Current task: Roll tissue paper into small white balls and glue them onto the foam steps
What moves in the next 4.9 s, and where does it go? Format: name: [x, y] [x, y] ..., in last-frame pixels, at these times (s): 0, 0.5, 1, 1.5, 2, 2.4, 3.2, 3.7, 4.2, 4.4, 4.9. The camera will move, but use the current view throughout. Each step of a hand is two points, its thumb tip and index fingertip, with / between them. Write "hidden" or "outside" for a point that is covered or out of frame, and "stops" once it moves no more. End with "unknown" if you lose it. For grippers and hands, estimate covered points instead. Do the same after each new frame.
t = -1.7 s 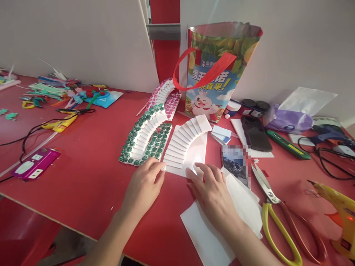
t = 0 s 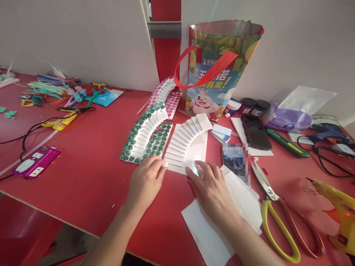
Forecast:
small white tissue ball: [165, 164] [164, 165] [165, 164] [165, 165] [166, 165] [170, 174] stops
left hand: [164, 164]/[166, 166] [157, 167]/[162, 166] [162, 165]/[167, 168] [159, 166]/[165, 164] [151, 172]/[167, 164] [148, 174]/[165, 160] [159, 191]/[156, 166] [165, 193]/[162, 181] [237, 177]/[228, 183] [242, 175]/[229, 179] [235, 178]/[227, 182]
right hand: [198, 178]/[187, 169] [195, 178]/[187, 169] [195, 178]/[186, 169] [196, 178]/[187, 169] [196, 178]/[187, 170] [198, 178]/[188, 171] [211, 184]/[195, 178] [218, 183]/[205, 171] [278, 238]/[278, 227] [293, 238]/[294, 235] [291, 181]/[282, 192]

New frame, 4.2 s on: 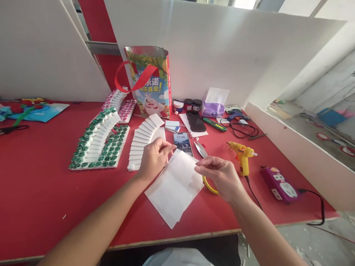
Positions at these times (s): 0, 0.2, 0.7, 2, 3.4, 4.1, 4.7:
white tissue sheet: [177, 185] [177, 185] [177, 185] [177, 185] [185, 173] [185, 181] [178, 163]
left hand: [174, 145]/[168, 151] [176, 142]/[169, 148] [176, 148]/[172, 153] [172, 142]/[174, 140] [183, 151]/[180, 149] [182, 148]/[179, 151] [168, 137]/[162, 139]
right hand: [193, 168]/[198, 166] [200, 165]/[205, 166] [197, 135]/[200, 146] [177, 162]/[176, 160] [184, 148]/[189, 154] [180, 155]/[189, 162] [189, 171]/[184, 162]

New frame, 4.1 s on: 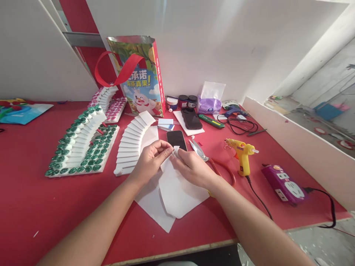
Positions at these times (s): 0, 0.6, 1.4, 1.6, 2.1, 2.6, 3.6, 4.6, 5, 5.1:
white tissue sheet: [180, 185] [171, 165] [182, 169] [184, 163] [180, 159] [183, 165] [185, 164] [187, 165] [186, 170] [187, 170]
left hand: [175, 147]/[172, 151] [157, 135]/[151, 138] [165, 140]/[168, 144] [162, 136]/[172, 141] [174, 147]/[172, 137] [170, 153]/[173, 137] [173, 148]/[171, 149] [174, 150]/[172, 144] [173, 147]/[167, 156] [175, 148]/[170, 155]
right hand: [173, 155]/[184, 163] [183, 173]/[178, 163] [170, 151]/[172, 162] [173, 149]/[173, 158] [169, 160]/[169, 146] [179, 145]/[179, 156] [179, 158]/[185, 158] [181, 146]/[180, 154] [171, 164]/[187, 168] [173, 162]/[187, 167]

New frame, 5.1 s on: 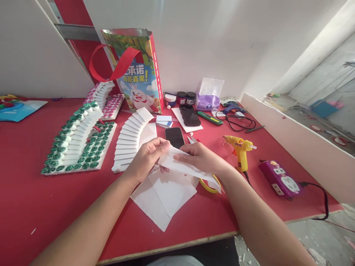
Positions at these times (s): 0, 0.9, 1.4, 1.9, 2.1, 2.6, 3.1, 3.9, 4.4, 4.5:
white tissue sheet: [186, 166] [188, 171] [192, 171] [187, 158] [189, 164] [179, 153] [174, 154] [176, 154] [176, 156] [176, 158]
left hand: [173, 144]/[169, 151] [180, 157]/[178, 143] [178, 152]/[180, 145] [162, 146]/[166, 145] [165, 150]/[169, 154] [169, 147]/[174, 145] [174, 148]/[173, 148] [175, 150]/[174, 146] [175, 152]/[176, 150] [174, 151]/[174, 151]
right hand: [172, 157]/[185, 163] [179, 155]/[185, 161] [175, 155]/[182, 159] [180, 147]/[187, 160] [180, 147]/[176, 138] [180, 153]/[170, 149] [175, 154]/[170, 147] [180, 149]/[176, 153] [179, 151]/[180, 160] [178, 152]/[177, 159]

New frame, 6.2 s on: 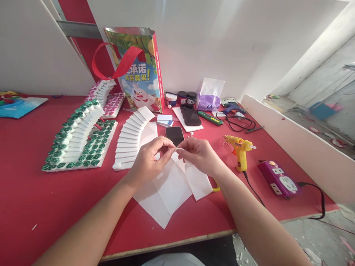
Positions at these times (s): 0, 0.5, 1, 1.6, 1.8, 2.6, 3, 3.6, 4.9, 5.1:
white tissue sheet: [195, 176] [192, 173] [194, 174] [173, 156] [173, 157] [186, 169] [185, 163] [185, 169] [188, 167] [183, 165]
left hand: [174, 148]/[174, 151] [175, 145]/[174, 141] [173, 149]/[176, 149] [172, 143]/[170, 155] [170, 145]/[173, 151] [177, 148]/[186, 138] [174, 145]/[182, 141] [176, 144]/[180, 141] [176, 144]/[178, 141] [175, 144]/[177, 140]
right hand: [175, 150]/[178, 153] [177, 148]/[180, 152] [177, 150]/[181, 152] [178, 146]/[177, 154] [177, 148]/[175, 153] [179, 144]/[178, 148] [182, 138]/[179, 149] [176, 146]/[177, 149] [178, 139]/[179, 146] [176, 143]/[181, 148]

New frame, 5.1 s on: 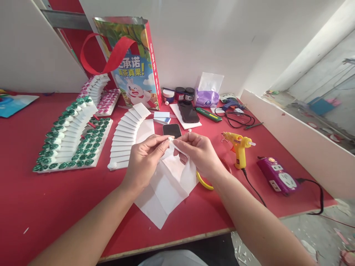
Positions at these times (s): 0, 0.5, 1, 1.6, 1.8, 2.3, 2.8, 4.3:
white tissue sheet: [180, 164] [182, 167] [189, 163] [186, 163] [187, 162] [180, 154] [181, 155] [187, 171]
right hand: [172, 141]/[178, 146] [175, 142]/[177, 147] [184, 130]/[182, 140] [174, 139]/[171, 138] [172, 142]/[175, 142] [176, 144]/[181, 150] [173, 143]/[176, 148] [181, 139]/[169, 148]

